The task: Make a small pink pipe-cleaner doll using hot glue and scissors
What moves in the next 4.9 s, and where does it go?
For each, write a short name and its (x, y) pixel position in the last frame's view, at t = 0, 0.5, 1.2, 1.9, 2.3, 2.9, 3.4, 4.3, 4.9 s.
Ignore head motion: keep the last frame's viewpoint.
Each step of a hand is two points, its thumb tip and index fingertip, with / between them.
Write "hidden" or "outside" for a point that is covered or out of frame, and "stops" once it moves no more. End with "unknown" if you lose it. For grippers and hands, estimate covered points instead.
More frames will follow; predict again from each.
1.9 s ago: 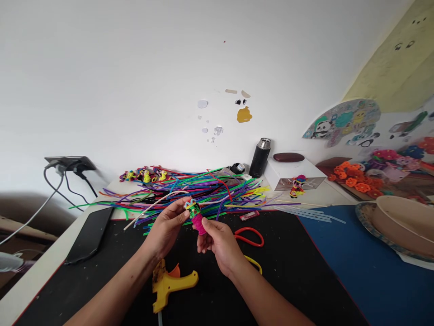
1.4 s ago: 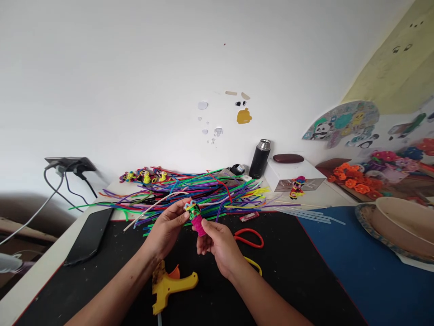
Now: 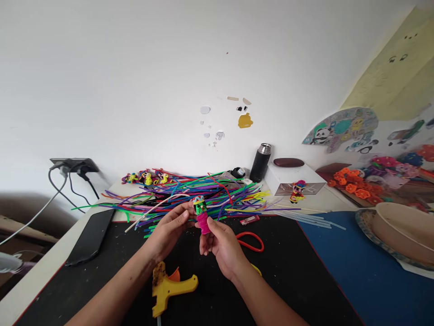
pink pipe-cleaner doll with green face: (201, 216) (198, 216) (198, 217) (199, 215) (196, 213) (204, 229) (209, 231) (205, 223) (197, 212)
left hand: (191, 211)/(196, 206) (195, 217)/(198, 216) (196, 215)/(197, 222) (201, 220)/(205, 220) (196, 216)/(199, 224) (203, 228)/(210, 240) (209, 234)/(214, 239) (206, 228)/(208, 235) (195, 215)/(199, 222)
right hand: (209, 215)/(197, 230) (207, 217)/(195, 231) (205, 219)/(192, 233) (205, 219)/(199, 236) (226, 214)/(219, 223) (224, 213)/(221, 211) (222, 224)/(223, 210) (227, 220)/(224, 217) (243, 206)/(241, 205)

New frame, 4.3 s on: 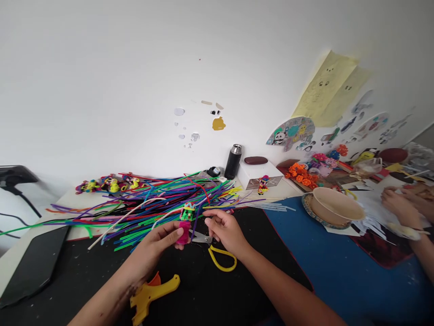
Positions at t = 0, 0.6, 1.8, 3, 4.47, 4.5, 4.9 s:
pink pipe-cleaner doll with green face: (185, 224) (176, 215) (177, 215) (188, 221) (185, 224) stops
short yellow pipe cleaner: (218, 208) (216, 207) (199, 215) (188, 226) (182, 223) stops
left hand: (186, 228)/(189, 234) (175, 218)/(178, 224) (179, 218)/(180, 223) (187, 226)/(189, 230) (184, 222)/(187, 225) stops
right hand: (206, 218)/(203, 215) (219, 203)/(218, 203) (198, 218)/(203, 222) (191, 228)/(193, 234) (192, 229)/(191, 237) stops

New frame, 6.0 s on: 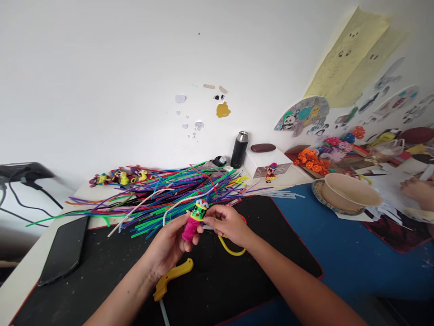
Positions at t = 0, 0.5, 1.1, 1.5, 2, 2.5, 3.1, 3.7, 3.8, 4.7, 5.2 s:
pink pipe-cleaner doll with green face: (195, 220) (196, 230) (198, 233) (198, 227) (194, 223) (191, 218) (194, 213) stops
short yellow pipe cleaner: (197, 219) (198, 229) (199, 234) (199, 228) (195, 222) (196, 217) (196, 214) (198, 218) stops
left hand: (196, 213)/(199, 222) (199, 221)/(200, 232) (201, 222)/(202, 238) (197, 218)/(200, 232) (193, 215)/(197, 220) (191, 210)/(194, 208) (196, 213)/(196, 211) (194, 214)/(197, 205) (194, 214)/(197, 207) (193, 212)/(198, 216) (194, 212)/(198, 215)
right hand: (202, 219)/(205, 220) (203, 232)/(198, 214) (201, 242)/(200, 228) (202, 233)/(205, 225) (197, 228)/(198, 222) (199, 224)/(201, 221) (201, 218)/(200, 226) (205, 216)/(206, 227) (204, 216)/(205, 227) (204, 218)/(206, 226) (204, 220)/(205, 228)

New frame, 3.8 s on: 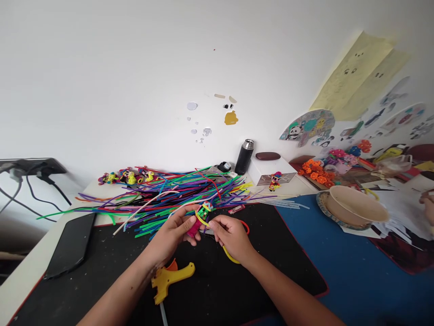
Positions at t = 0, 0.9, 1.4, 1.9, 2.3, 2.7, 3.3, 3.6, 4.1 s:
left hand: (200, 217)/(201, 211) (199, 215)/(202, 220) (199, 216)/(203, 219) (200, 220)/(203, 212) (197, 222)/(202, 212) (203, 221)/(202, 213) (201, 222)/(203, 217) (199, 225)/(203, 218) (199, 223)/(200, 208)
right hand: (209, 221)/(209, 231) (209, 222)/(209, 231) (208, 224)/(208, 233) (203, 227)/(203, 233) (195, 227)/(196, 235) (201, 228)/(199, 234) (201, 229)/(200, 235) (196, 230)/(197, 235) (199, 230)/(200, 235)

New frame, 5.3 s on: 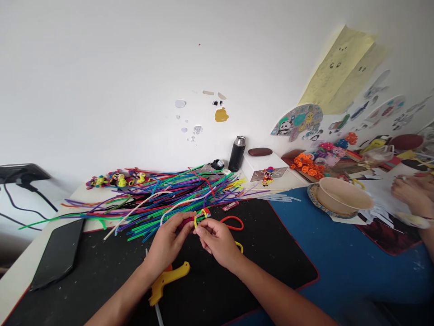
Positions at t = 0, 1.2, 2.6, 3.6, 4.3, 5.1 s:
pink pipe-cleaner doll with green face: (197, 217) (196, 223) (196, 225) (201, 223) (199, 228) (198, 230)
left hand: (194, 222)/(197, 216) (195, 219)/(195, 225) (192, 223)/(195, 228) (202, 229)/(203, 218) (200, 224)/(205, 224) (202, 226)/(202, 226)
right hand: (195, 226)/(195, 233) (202, 225)/(201, 236) (200, 228)/(200, 233) (203, 227)/(203, 235) (204, 228)/(204, 234) (205, 225)/(207, 233)

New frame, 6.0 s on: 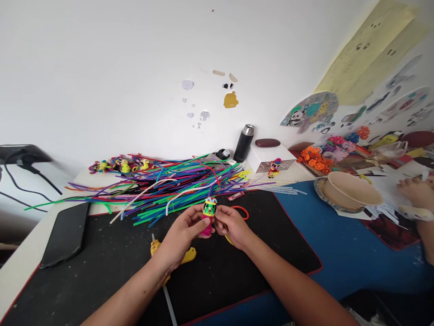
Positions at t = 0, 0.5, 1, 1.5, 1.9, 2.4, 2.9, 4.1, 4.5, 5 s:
left hand: (214, 218)/(211, 209) (214, 217)/(209, 212) (209, 214)/(209, 211) (209, 216)/(209, 212) (208, 216)/(210, 212) (208, 212)/(210, 213) (204, 210)/(205, 210) (208, 213)/(208, 213) (208, 212)/(207, 215) (209, 215)/(208, 214)
right hand: (214, 211)/(217, 218) (214, 210)/(217, 219) (213, 213)/(211, 213) (213, 214)/(213, 216) (212, 214)/(213, 215) (210, 216)/(212, 217) stops

